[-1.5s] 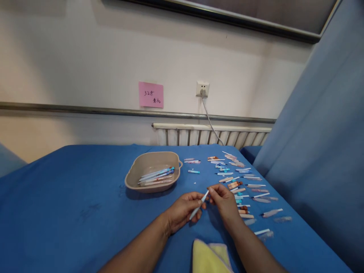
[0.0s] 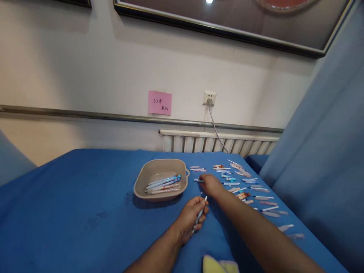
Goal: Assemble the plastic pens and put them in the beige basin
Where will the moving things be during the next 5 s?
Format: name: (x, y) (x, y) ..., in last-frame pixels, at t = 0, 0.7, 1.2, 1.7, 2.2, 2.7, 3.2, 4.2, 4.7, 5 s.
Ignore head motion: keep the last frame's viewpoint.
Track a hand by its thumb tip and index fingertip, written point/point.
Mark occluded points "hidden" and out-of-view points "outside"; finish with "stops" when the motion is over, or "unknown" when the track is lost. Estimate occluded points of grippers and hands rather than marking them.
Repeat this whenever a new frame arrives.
pale pen barrel with white refill: (200, 215) (201, 211) (207, 214) (208, 215) (207, 214) (207, 216) (207, 217) (205, 218) (204, 212) (203, 210)
turquoise pen top: (199, 180) (229, 198) (224, 200) (224, 201) (225, 201) (220, 204) (222, 202) (217, 208) (215, 198) (216, 200)
left hand: (208, 200)/(206, 205) (210, 200)/(208, 205) (216, 207)/(214, 211) (216, 206)/(214, 211) (216, 205)/(214, 211) (216, 203)/(214, 209) (218, 207)/(214, 209) (218, 208)/(214, 211) (213, 202)/(210, 204) (212, 200)/(209, 203)
right hand: (202, 184)/(199, 181) (229, 195)/(229, 193) (223, 195)/(222, 195) (225, 194)/(221, 193) (225, 193)/(226, 192) (221, 199)/(226, 197) (224, 195)/(228, 196) (219, 214)/(213, 203) (217, 205)/(217, 203) (214, 207)/(213, 200)

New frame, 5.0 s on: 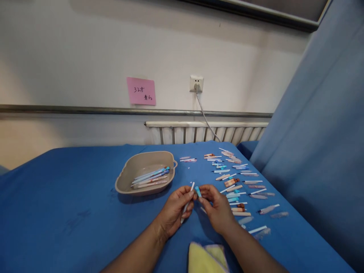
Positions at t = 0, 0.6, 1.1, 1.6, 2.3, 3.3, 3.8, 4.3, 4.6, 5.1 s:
pale pen barrel with white refill: (187, 203) (186, 202) (186, 204) (186, 203) (187, 203) (187, 200) (185, 198) (191, 201) (191, 199) (196, 201)
turquoise pen top: (198, 193) (213, 186) (216, 212) (209, 209) (209, 198) (210, 199) (208, 200) (208, 199) (213, 194) (219, 189)
short white pen plunger: (203, 209) (203, 209) (203, 209) (200, 208) (199, 197) (196, 198) (192, 196) (199, 194) (204, 193) (211, 192)
left hand: (196, 193)/(193, 195) (194, 190)/(191, 193) (194, 192)/(192, 194) (194, 191)/(193, 194) (194, 191)/(194, 193) (196, 191)/(195, 190) (194, 190)/(192, 188) (202, 197)/(199, 194) (200, 195)/(200, 192) (204, 201)/(203, 199)
right hand: (199, 199)/(198, 192) (210, 186)/(212, 178) (212, 218)/(211, 216) (208, 211)/(206, 211) (203, 199)/(202, 201) (199, 200)/(202, 199) (199, 202)/(202, 203) (197, 201)/(202, 202) (203, 194)/(204, 194) (214, 188)/(212, 193)

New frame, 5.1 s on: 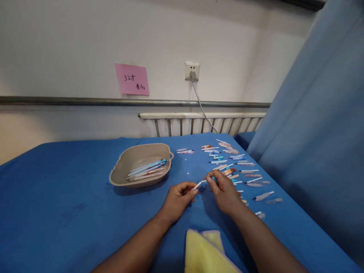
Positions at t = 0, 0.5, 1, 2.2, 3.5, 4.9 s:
pale pen barrel with white refill: (192, 191) (192, 192) (192, 193) (192, 194) (192, 195) (178, 184)
left hand: (199, 191)/(199, 189) (198, 193)/(199, 192) (199, 193)/(201, 193) (199, 194)/(200, 195) (198, 194)/(200, 195) (184, 179)/(184, 181)
right hand: (209, 178)/(207, 183) (210, 181)/(208, 184) (209, 182)/(207, 185) (208, 182)/(205, 185) (205, 181)/(206, 186) (190, 177)/(187, 174)

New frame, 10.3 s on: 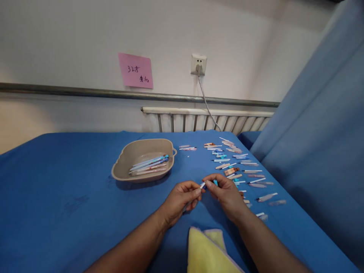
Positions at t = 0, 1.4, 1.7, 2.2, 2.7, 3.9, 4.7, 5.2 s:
pale pen barrel with white refill: (196, 193) (196, 196) (197, 193) (196, 194) (198, 193) (194, 188) (197, 192) (189, 184)
turquoise pen top: (215, 182) (217, 184) (220, 179) (226, 184) (229, 190) (229, 182) hidden hidden
tiny white pen click piece: hidden hidden (210, 178) (212, 184) (212, 187) hidden hidden hidden
left hand: (203, 189)/(203, 192) (203, 191)/(205, 195) (204, 192)/(205, 193) (199, 198)/(206, 195) (200, 199)/(207, 195) (200, 192)/(203, 189) (203, 195)/(206, 194) (195, 184)/(195, 182)
right hand: (206, 182)/(204, 182) (207, 183)/(207, 185) (212, 178)/(211, 180) (212, 183)/(211, 184) (214, 187)/(210, 188) (216, 181)/(214, 180) (212, 185)/(211, 188) (208, 192)/(207, 191)

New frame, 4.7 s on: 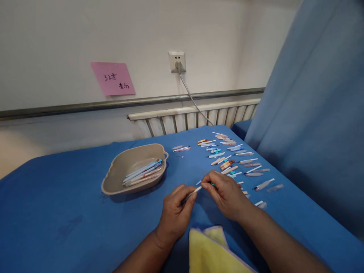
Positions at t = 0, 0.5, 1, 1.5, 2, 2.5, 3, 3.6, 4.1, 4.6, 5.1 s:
pale pen barrel with white refill: (191, 195) (182, 188) (185, 189) (185, 189) (184, 188) (188, 190) stops
short white pen plunger: (198, 182) (198, 182) (198, 186) (197, 189) (197, 190) (198, 181) (198, 183) (200, 186) (201, 185) (200, 185) (197, 184)
left hand: (196, 197)/(200, 195) (188, 186)/(189, 184) (190, 187)/(192, 185) (190, 188)/(192, 186) (190, 186)/(191, 185) (193, 190)/(195, 188) (194, 191)/(197, 190) (196, 193)/(198, 195) (196, 192)/(199, 194) (195, 192)/(199, 194) (194, 191)/(196, 192)

